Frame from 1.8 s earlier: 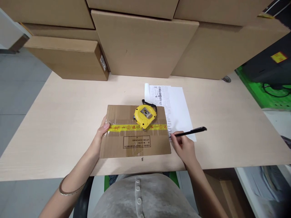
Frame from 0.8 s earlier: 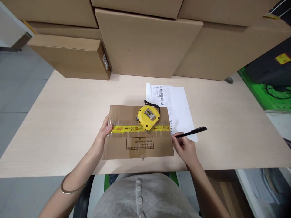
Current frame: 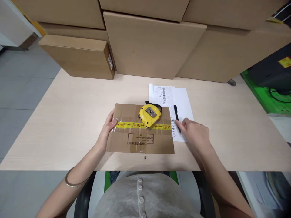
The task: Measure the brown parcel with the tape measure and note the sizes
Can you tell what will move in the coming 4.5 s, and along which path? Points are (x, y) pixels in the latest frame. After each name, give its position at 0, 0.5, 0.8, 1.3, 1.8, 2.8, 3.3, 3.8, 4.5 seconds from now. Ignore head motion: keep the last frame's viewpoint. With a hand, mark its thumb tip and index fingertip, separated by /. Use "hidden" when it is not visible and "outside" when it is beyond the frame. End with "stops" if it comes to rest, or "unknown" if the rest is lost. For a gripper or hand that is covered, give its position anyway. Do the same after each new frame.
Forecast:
brown SF Express parcel with yellow tape: (141, 129) (140, 131) (137, 132) (132, 140) (136, 133) (138, 132) (138, 134) (140, 133) (139, 129)
yellow tape measure: (150, 115) (151, 115) (158, 119) (121, 118) (173, 124) (179, 121) (142, 111) (194, 126) (200, 128)
black pen: (177, 118) (173, 113) stops
left hand: (117, 117)/(119, 107) (114, 118)/(125, 111) (109, 115)/(125, 111) (99, 113)/(124, 112) (114, 122)/(125, 113) (113, 121)/(125, 114) (102, 112)/(116, 103) (102, 113)/(119, 108) (96, 123)/(110, 107)
right hand: (177, 121)/(182, 127) (152, 122)/(142, 103) (154, 132)/(152, 113) (116, 128)/(109, 110) (168, 132)/(163, 118) (172, 130)/(168, 109) (130, 123)/(140, 110) (189, 123)/(185, 123) (192, 132)/(195, 118)

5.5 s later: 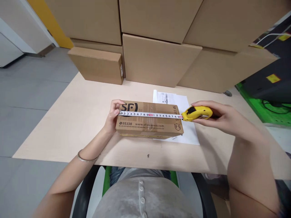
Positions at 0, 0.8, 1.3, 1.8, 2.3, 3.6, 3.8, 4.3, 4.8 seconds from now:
brown SF Express parcel with yellow tape: (150, 120) (147, 125) (150, 120) (153, 129) (153, 131) (153, 129) (153, 129) (152, 129) (155, 125)
yellow tape measure: (197, 113) (124, 117) (201, 131) (175, 99) (148, 101) (182, 102) (164, 102) (178, 92) (192, 100)
left hand: (119, 110)/(121, 105) (103, 105)/(123, 106) (118, 121)/(122, 99) (155, 168)/(156, 142) (127, 95)/(144, 98) (141, 105)/(144, 106) (141, 104)/(146, 104) (145, 184)/(158, 148) (123, 108)/(128, 100)
right hand: (193, 120)/(189, 107) (122, 120)/(120, 110) (199, 127)/(199, 129) (173, 91)/(174, 99) (140, 110)/(142, 98) (174, 109)/(178, 103) (157, 110)/(160, 103) (176, 87)/(173, 93) (187, 95)/(190, 98)

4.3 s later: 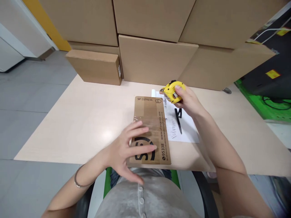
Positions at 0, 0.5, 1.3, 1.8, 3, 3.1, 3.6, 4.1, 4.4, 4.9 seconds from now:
brown SF Express parcel with yellow tape: (150, 128) (153, 125) (146, 131) (146, 132) (145, 135) (146, 134) (147, 135) stops
yellow tape measure: (174, 91) (188, 99) (152, 115) stops
black pen: (179, 122) (179, 122) (179, 122) (179, 122) (187, 89) (186, 93) (183, 101) (182, 102) (181, 105) (181, 106)
white printed paper sheet: (175, 116) (175, 116) (175, 116) (175, 116) (175, 115) (174, 120) (176, 126) stops
left hand: (142, 183)/(155, 147) (120, 109)/(125, 100) (129, 109)/(133, 112) (128, 110)/(131, 113) (127, 111)/(128, 113) (126, 110)/(128, 113) (129, 111)/(130, 114) stops
right hand: (172, 86)/(170, 92) (183, 93)/(186, 97) (146, 113)/(149, 110) (177, 102)/(184, 109) (174, 87)/(176, 95) (172, 91)/(174, 98) (167, 102)/(172, 104) stops

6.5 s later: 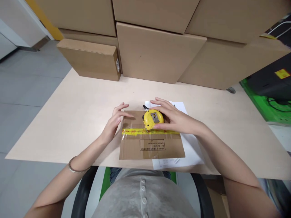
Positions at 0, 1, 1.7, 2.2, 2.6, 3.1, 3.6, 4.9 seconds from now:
brown SF Express parcel with yellow tape: (151, 135) (150, 135) (151, 135) (151, 138) (152, 134) (153, 129) (152, 134) (154, 126)
yellow tape measure: (154, 119) (180, 125) (180, 127) (140, 123) (196, 119) (213, 144) (124, 115) hidden
left hand: (120, 117)/(131, 118) (125, 127)/(132, 121) (123, 126)/(131, 119) (109, 117)/(124, 108) unknown
right hand: (153, 130)/(147, 112) (175, 132)/(171, 122) (175, 136)/(174, 128) (134, 132)/(136, 121) (192, 117)/(192, 122) (206, 151)/(201, 138) (122, 122)/(108, 111) unknown

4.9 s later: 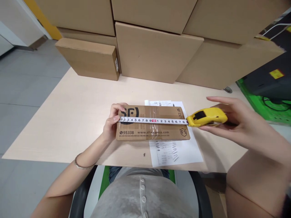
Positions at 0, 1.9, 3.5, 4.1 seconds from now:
brown SF Express parcel with yellow tape: (153, 124) hidden (152, 135) (142, 119)
yellow tape measure: hidden (141, 94) (151, 95) (189, 85)

